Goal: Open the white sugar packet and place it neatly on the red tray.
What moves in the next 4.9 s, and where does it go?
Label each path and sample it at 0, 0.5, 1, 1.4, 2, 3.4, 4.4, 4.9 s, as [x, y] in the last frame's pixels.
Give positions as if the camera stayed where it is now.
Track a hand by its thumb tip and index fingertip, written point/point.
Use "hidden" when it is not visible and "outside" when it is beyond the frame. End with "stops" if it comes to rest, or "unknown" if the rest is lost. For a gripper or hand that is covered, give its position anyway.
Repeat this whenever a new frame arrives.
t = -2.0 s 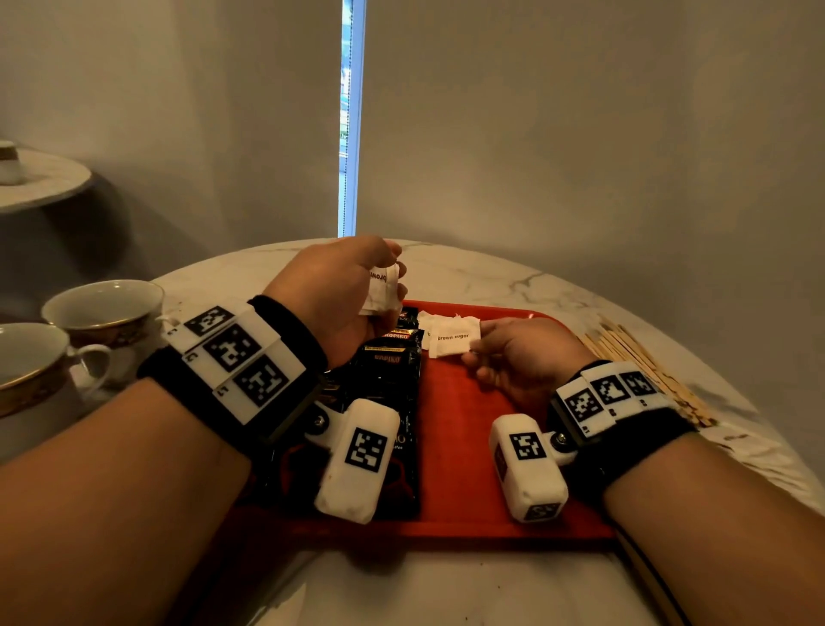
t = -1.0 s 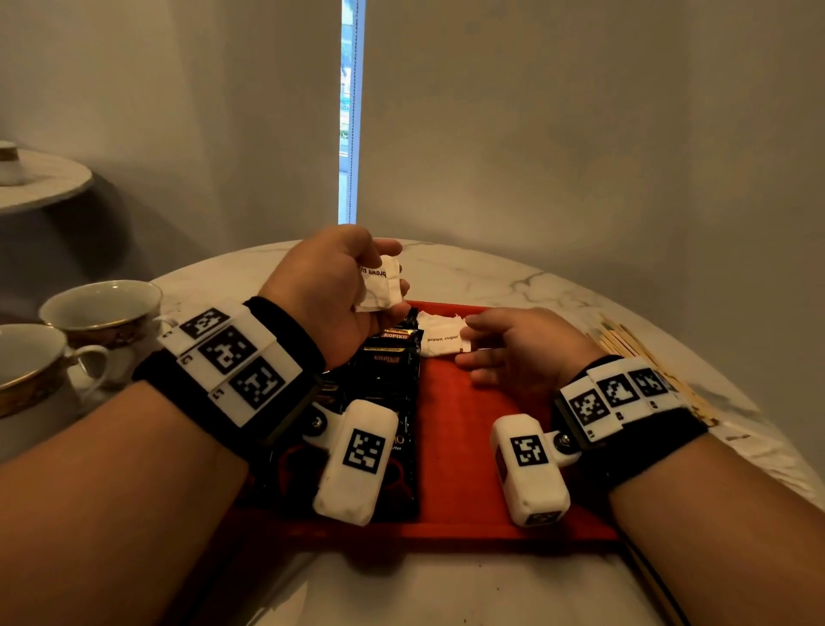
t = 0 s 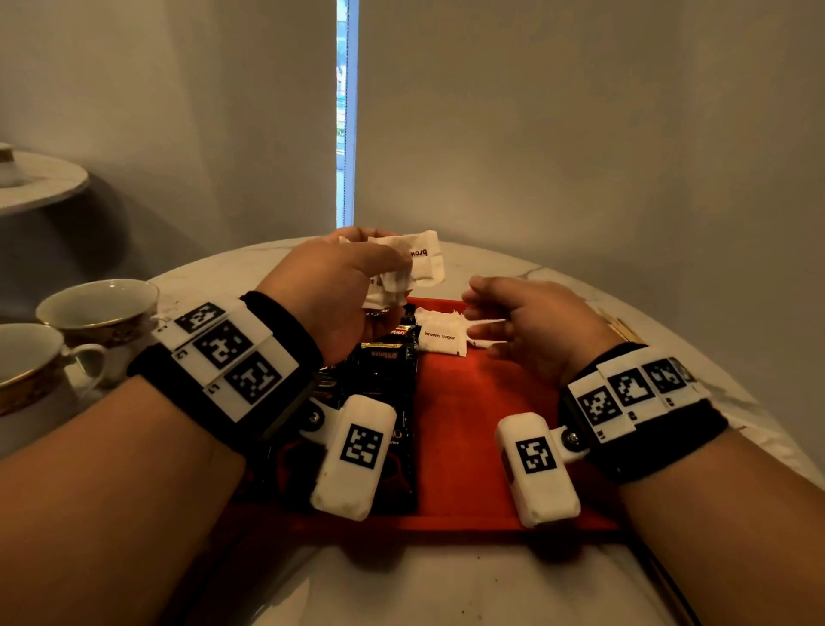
white packet labelled brown sugar: [416, 258] [443, 259] [479, 279] [452, 290] [447, 291] [492, 337] [486, 343] [486, 343]
white packet labelled brown sugar: [383, 288] [389, 291] [388, 291] [389, 299] [383, 298] [376, 289] [398, 278] [433, 266]
left hand: [408, 261]/[406, 247] [430, 252]/[427, 251] [409, 262]/[435, 251] [432, 258]/[434, 262] [423, 256]/[421, 261] [407, 237]/[410, 249] [397, 273]/[408, 248] [436, 257]/[417, 255]
right hand: [467, 280]/[463, 299] [448, 282]/[446, 284] [462, 262]/[462, 249] [438, 261]/[444, 264] [466, 258]/[463, 280] [514, 341]/[507, 335] [516, 320]/[511, 319] [440, 295]/[445, 288]

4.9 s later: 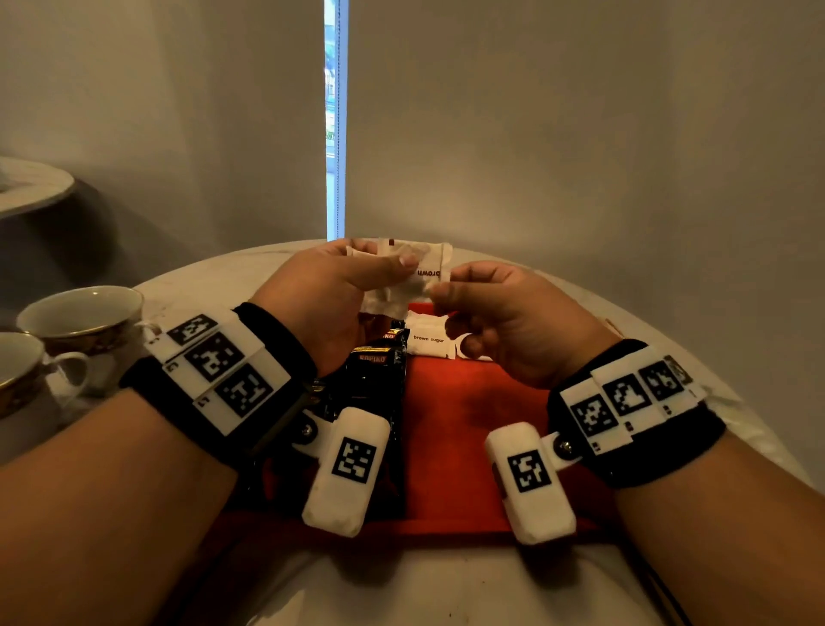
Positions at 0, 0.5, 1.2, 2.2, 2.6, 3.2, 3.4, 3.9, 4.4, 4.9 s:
white packet labelled brown sugar: [419, 270] [465, 277] [436, 303] [436, 293] [426, 288] [430, 288] [420, 290] [442, 303] [432, 342] [429, 341]
white packet labelled brown sugar: [383, 297] [375, 296] [378, 315] hidden hidden hidden hidden hidden [353, 297] [352, 299]
left hand: [421, 261]/[403, 259] [379, 276]/[394, 254] [429, 276]/[427, 275] [415, 268]/[417, 273] [404, 262]/[406, 267] [405, 272]/[402, 273] [398, 266]/[396, 273] [380, 259]/[379, 265] [381, 260]/[387, 265] [347, 282]/[368, 258]
right hand: [425, 298]/[432, 291] [469, 266]/[467, 253] [426, 268]/[428, 278] [468, 231]/[437, 274] [444, 252]/[444, 270] [456, 253]/[446, 268] [445, 272]/[443, 278] [460, 297]/[463, 297] [464, 349]/[453, 335] [463, 338]/[454, 326]

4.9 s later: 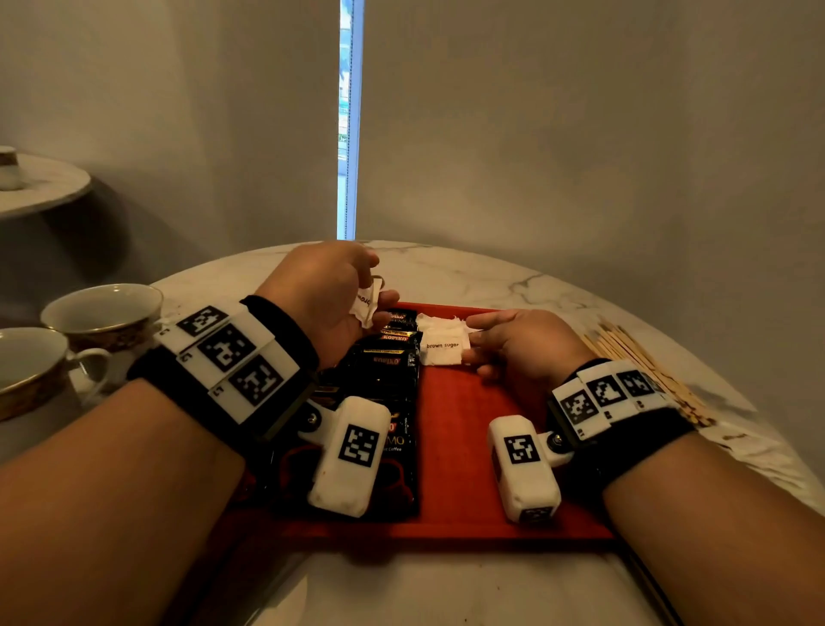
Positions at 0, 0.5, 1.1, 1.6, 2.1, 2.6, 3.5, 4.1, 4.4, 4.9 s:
white packet labelled brown sugar: [367, 301] [390, 271] [450, 264] [445, 289] [447, 301] [435, 290] [508, 308] [493, 349] [494, 351] [494, 356]
left hand: [363, 284]/[384, 261] [389, 268]/[398, 242] [410, 289]/[414, 261] [430, 279]/[424, 271] [431, 277]/[427, 273] [414, 257]/[411, 268] [403, 253]/[406, 265] stops
right hand: [475, 342]/[467, 329] [484, 310]/[475, 300] [461, 277]/[461, 262] [459, 275]/[456, 268] [453, 273]/[453, 285] [470, 264]/[458, 280] [528, 300]/[521, 301] [511, 342]/[503, 345] [516, 346]/[506, 344] [482, 312]/[476, 338]

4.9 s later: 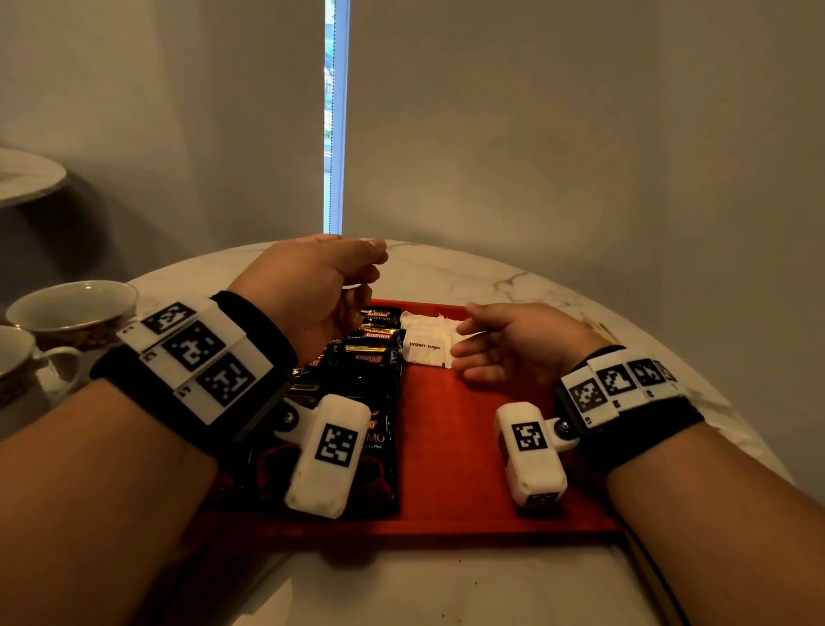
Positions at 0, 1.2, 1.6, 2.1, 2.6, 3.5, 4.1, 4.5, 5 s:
bunch of white sugar packets: hidden [755, 501] [754, 498] [751, 509] [719, 466] [710, 452] [631, 330] [421, 274] [404, 290]
left hand: [380, 246]/[385, 260] [471, 247]/[477, 292] [474, 253]/[484, 296] [477, 261]/[486, 303] [475, 261]/[486, 303] [475, 266]/[488, 311] [490, 284]/[501, 333] [415, 224]/[471, 241] [417, 261]/[445, 259]
right hand: [465, 310]/[458, 336] [719, 433]/[686, 417] [791, 573]/[693, 440] [791, 576]/[690, 467] [727, 473]/[668, 429] [721, 479]/[700, 437] [604, 363]/[599, 308] [424, 310]/[420, 192] [434, 280]/[420, 238]

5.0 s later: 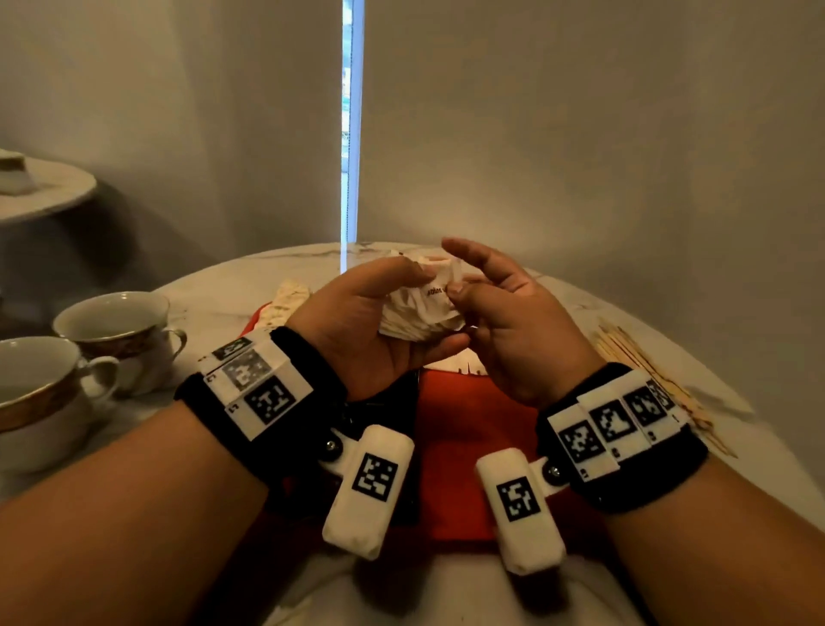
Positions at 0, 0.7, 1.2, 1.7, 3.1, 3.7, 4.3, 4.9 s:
bunch of white sugar packets: [423, 301] [435, 314] [445, 332] [464, 318] [456, 345] [428, 305] [412, 300] [417, 319]
white packet labelled brown sugar: hidden hidden hidden hidden hidden [452, 295] [474, 288] [471, 285]
left hand: [436, 274]/[463, 270] [449, 293]/[469, 279] [452, 292]/[489, 309] [455, 298]/[505, 309] [461, 292]/[503, 329] [438, 297]/[472, 263] [425, 287]/[445, 264] [447, 277]/[447, 280]
right hand: [452, 291]/[438, 250] [449, 302]/[443, 275] [442, 336]/[448, 238] [456, 318]/[450, 271] [436, 356]/[425, 293] [474, 285]/[476, 266] [476, 289]/[480, 277] [470, 289]/[473, 262]

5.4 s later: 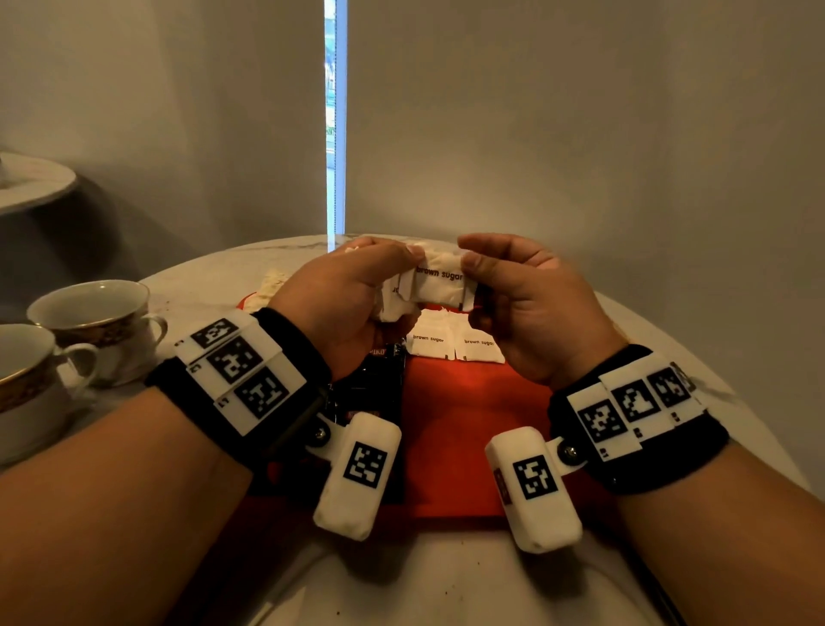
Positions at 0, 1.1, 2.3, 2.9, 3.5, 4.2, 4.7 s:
bunch of white sugar packets: [393, 297] [374, 290] [377, 302] [384, 305] [378, 306] [384, 326] [375, 315]
white packet labelled brown sugar: [440, 276] [436, 335] [434, 338] [432, 347] stops
white packet labelled brown sugar: hidden [379, 283] [392, 288] [408, 285] [428, 287] [439, 297] [421, 294]
left hand: [417, 252]/[418, 255] [373, 271]/[391, 248] [373, 270]/[393, 268] [388, 270]/[402, 271] [383, 278]/[400, 256] [414, 279]/[411, 283] [395, 273]/[391, 276]
right hand: [464, 261]/[458, 247] [460, 346]/[455, 328] [463, 342]/[459, 324] [428, 284]/[425, 296] [431, 299]/[439, 291] [427, 305]/[434, 270] [440, 273]/[432, 276]

